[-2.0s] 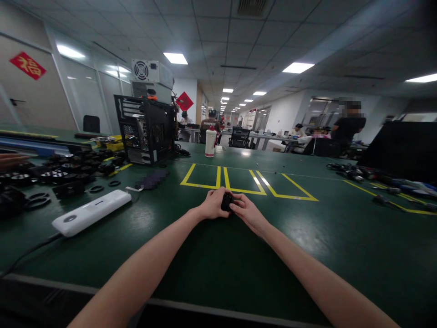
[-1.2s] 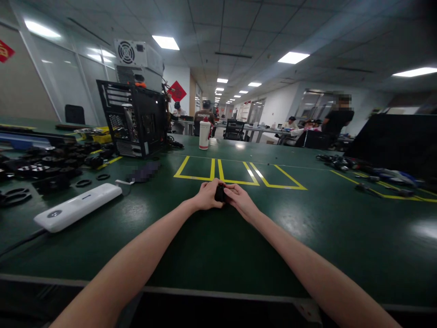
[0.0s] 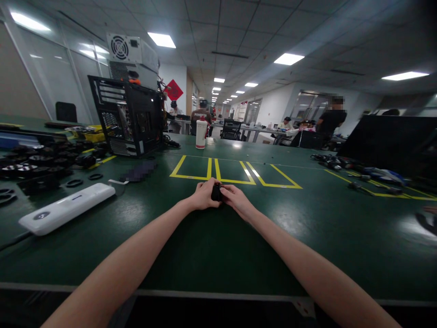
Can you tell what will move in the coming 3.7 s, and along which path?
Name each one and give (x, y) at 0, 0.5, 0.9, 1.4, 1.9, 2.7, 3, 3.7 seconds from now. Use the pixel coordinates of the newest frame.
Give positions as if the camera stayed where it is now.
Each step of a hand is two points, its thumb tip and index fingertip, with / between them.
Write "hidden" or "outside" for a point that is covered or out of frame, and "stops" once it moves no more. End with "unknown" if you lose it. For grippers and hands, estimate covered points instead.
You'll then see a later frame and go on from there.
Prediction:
left hand: (221, 204)/(222, 186) (221, 203)/(222, 185) (221, 203)/(221, 185) (220, 203)/(220, 185) (219, 198)/(217, 186) (220, 198)/(212, 180) (220, 199)/(211, 182) (222, 198)/(220, 179)
right hand: (222, 188)/(221, 187) (222, 191)/(222, 187) (222, 193)/(223, 188) (222, 197)/(222, 188) (222, 194)/(220, 188) (219, 202)/(222, 189) stops

